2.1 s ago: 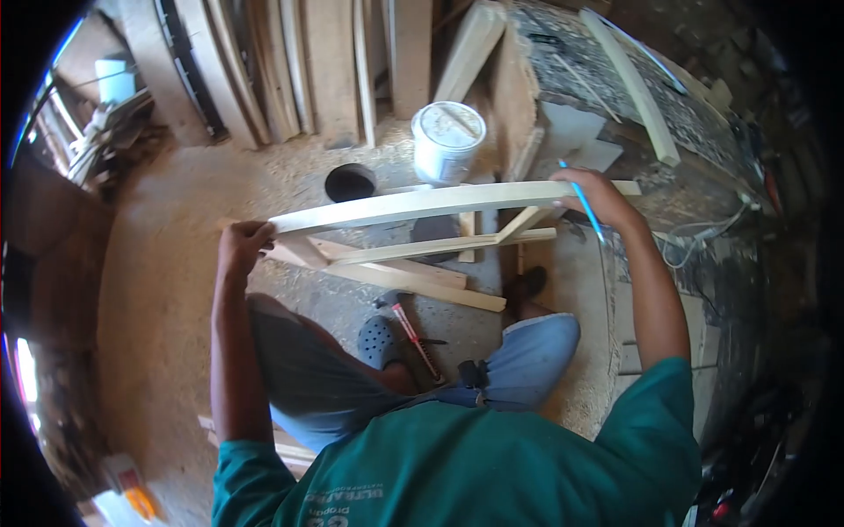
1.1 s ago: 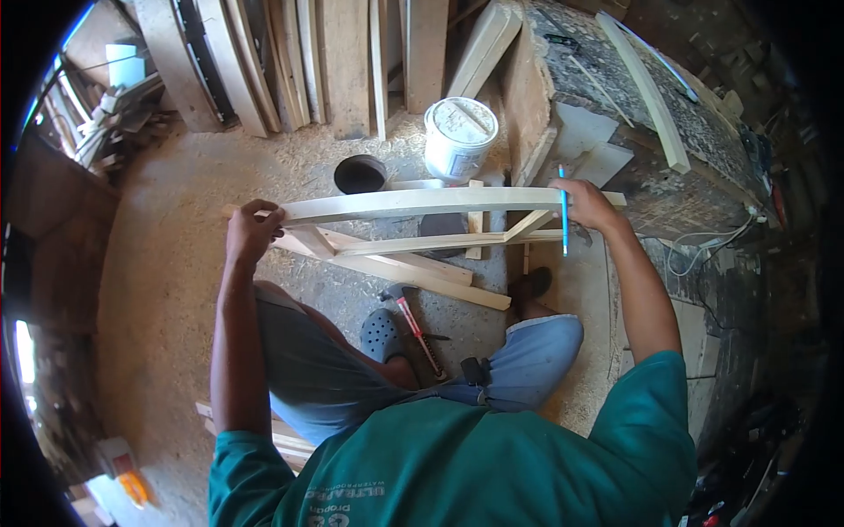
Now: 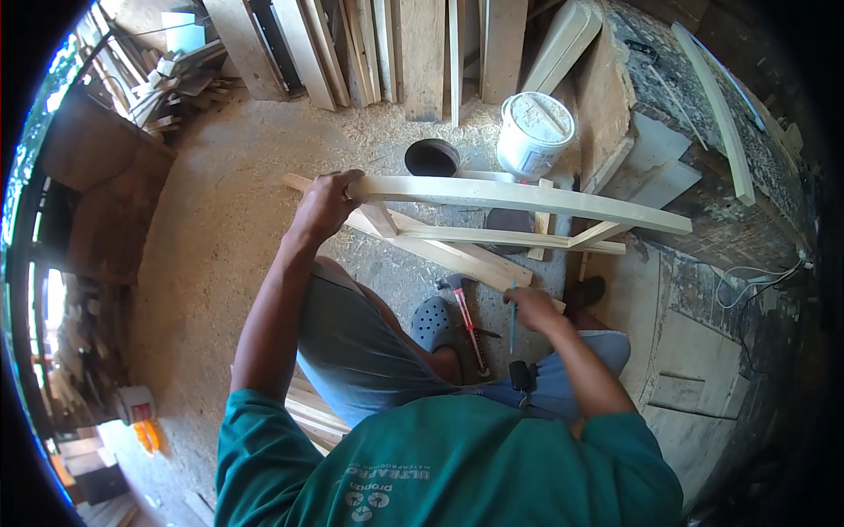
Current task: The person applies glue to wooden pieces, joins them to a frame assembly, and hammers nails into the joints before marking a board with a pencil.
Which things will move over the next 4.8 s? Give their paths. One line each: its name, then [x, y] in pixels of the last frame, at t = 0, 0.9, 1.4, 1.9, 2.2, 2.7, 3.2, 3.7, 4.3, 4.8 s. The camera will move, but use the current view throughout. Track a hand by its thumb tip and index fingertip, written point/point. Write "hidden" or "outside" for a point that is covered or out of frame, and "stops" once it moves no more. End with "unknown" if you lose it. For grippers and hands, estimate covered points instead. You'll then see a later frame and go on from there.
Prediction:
curved wooden frame assembly: [514, 196] [486, 193] [477, 193] [490, 198] [490, 199] [501, 197] [529, 198] [535, 200] [601, 208] [626, 212]
left hand: [356, 201]/[363, 173] [356, 205]/[361, 177] [354, 209]/[359, 183] [350, 214]/[352, 195] [349, 214]/[352, 195] [357, 207]/[351, 196] [354, 214]/[351, 205] [354, 211]/[355, 188] [471, 178]/[479, 157] [524, 172]/[534, 153]
right hand: [518, 306]/[508, 300] [471, 211]/[474, 214] [396, 257]/[389, 252] [345, 181]/[353, 180] [342, 185]/[354, 182] [335, 187]/[344, 184] [344, 198]/[347, 198] [581, 239]/[614, 237] [643, 246]/[650, 249] [665, 263]/[672, 262]

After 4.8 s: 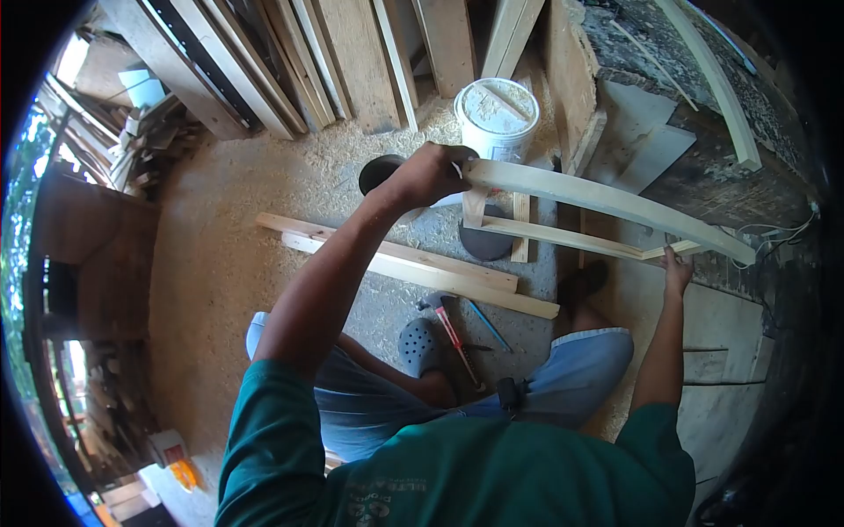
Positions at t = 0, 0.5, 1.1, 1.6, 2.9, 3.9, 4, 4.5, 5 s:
curved wooden frame assembly: [609, 200] [617, 206] [610, 215] [584, 207] [567, 204] [572, 203] [576, 203] [587, 201] [565, 201]
red-handled claw hammer: [452, 336] [452, 336] [452, 336] [452, 336] [452, 336] [452, 336] [452, 336] [455, 324] [563, 250]
left hand: [469, 186]/[479, 160] [476, 188]/[486, 165] [473, 195]/[479, 174] [482, 197]/[473, 172] [469, 181]/[484, 181] [496, 183]/[486, 162] [498, 183]/[486, 163] [496, 179]/[486, 158] [495, 183]/[486, 167]
right hand: [666, 245]/[675, 242] [667, 250]/[676, 249] [498, 195]/[494, 153] [489, 199]/[475, 161] [489, 193]/[478, 157] [503, 184]/[494, 143] [502, 208]/[509, 175] [451, 329]/[458, 319] [546, 275]/[557, 235]

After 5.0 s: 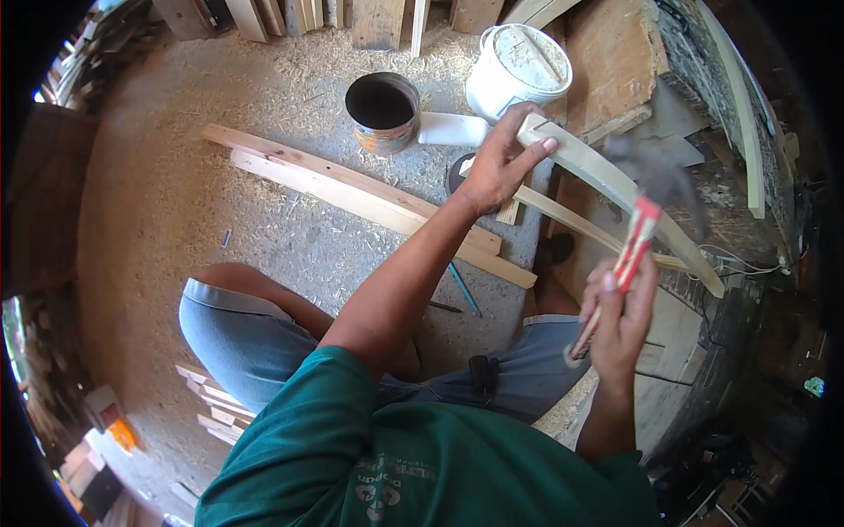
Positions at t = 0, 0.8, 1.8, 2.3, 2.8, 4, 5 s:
curved wooden frame assembly: [626, 192] [636, 196] [619, 186] [642, 200] [618, 185] [629, 190] [643, 199]
red-handled claw hammer: [632, 250] [607, 175] [724, 240] [592, 174] [640, 185] stops
left hand: [553, 144]/[542, 122] [554, 142]/[542, 115] [553, 146]/[525, 102] [556, 140]/[534, 99] [560, 142]/[545, 117] [443, 178]/[445, 171] [556, 107]/[552, 103]
right hand: [611, 274]/[627, 232] [606, 205]/[607, 162] [686, 267]/[700, 199] [596, 202]/[608, 156] [628, 190]/[632, 181] [626, 189]/[630, 172] [624, 186]/[630, 168]

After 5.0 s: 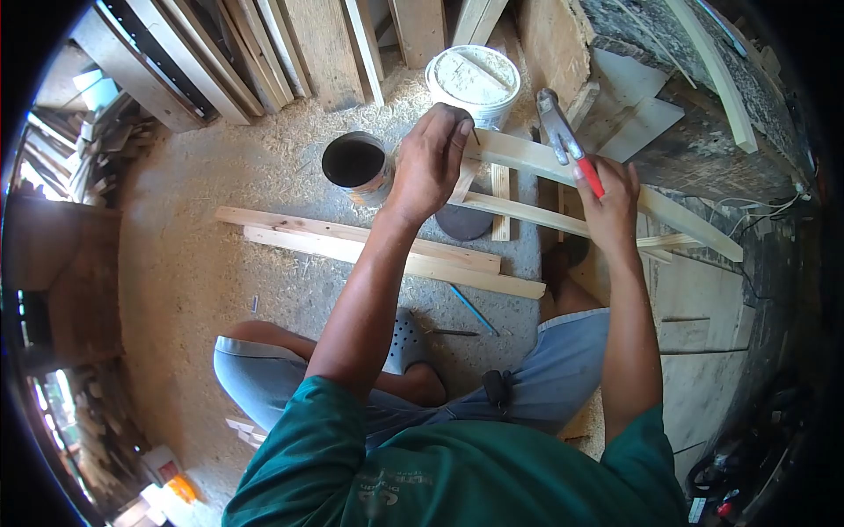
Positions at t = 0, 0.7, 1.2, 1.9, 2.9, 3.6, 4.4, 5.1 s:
curved wooden frame assembly: [593, 180] [593, 181] [600, 184] [590, 183] [605, 189] [615, 196] [553, 159] [363, 209]
red-handled claw hammer: [582, 165] [581, 165] [581, 165] [631, 148] [528, 186] [738, 305] [729, 271] [595, 179]
left hand: [466, 127]/[462, 125] [475, 132]/[473, 126] [485, 183]/[456, 134] [481, 172]/[467, 153] [482, 172]/[467, 158] [478, 177]/[474, 160] [351, 166]/[345, 149] [238, 298]/[231, 282]
right hand: [579, 173]/[581, 153] [579, 173]/[580, 151] [580, 174]/[581, 156] [626, 185]/[655, 86] [530, 212]/[531, 165] [719, 276]/[733, 258] [740, 248]/[739, 234] [574, 157]/[582, 142]

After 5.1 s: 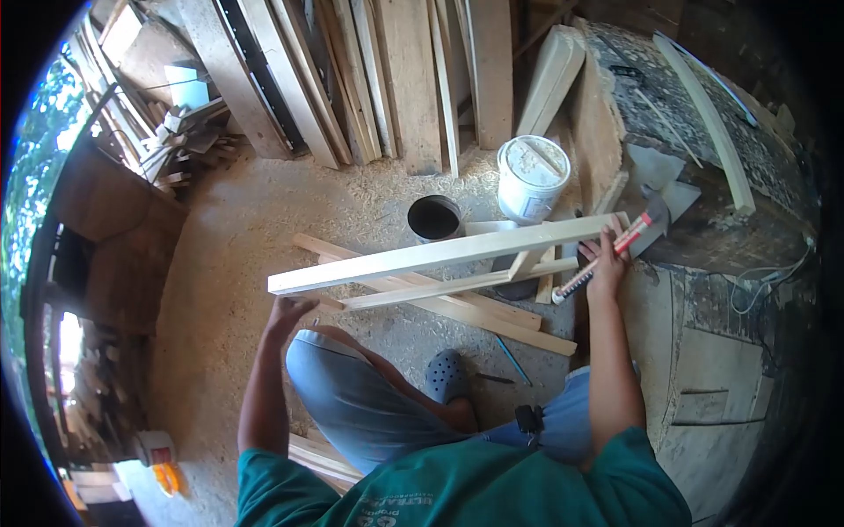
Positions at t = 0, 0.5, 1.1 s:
curved wooden frame assembly: [448, 252] [469, 260] [488, 258]
red-handled claw hammer: [620, 245] [618, 248] [610, 308]
left hand: [315, 307]/[311, 293] [391, 164]/[390, 152] [501, 260]/[506, 219]
right hand: [605, 228]/[612, 217] [605, 228]/[612, 220] [586, 300]/[587, 286]

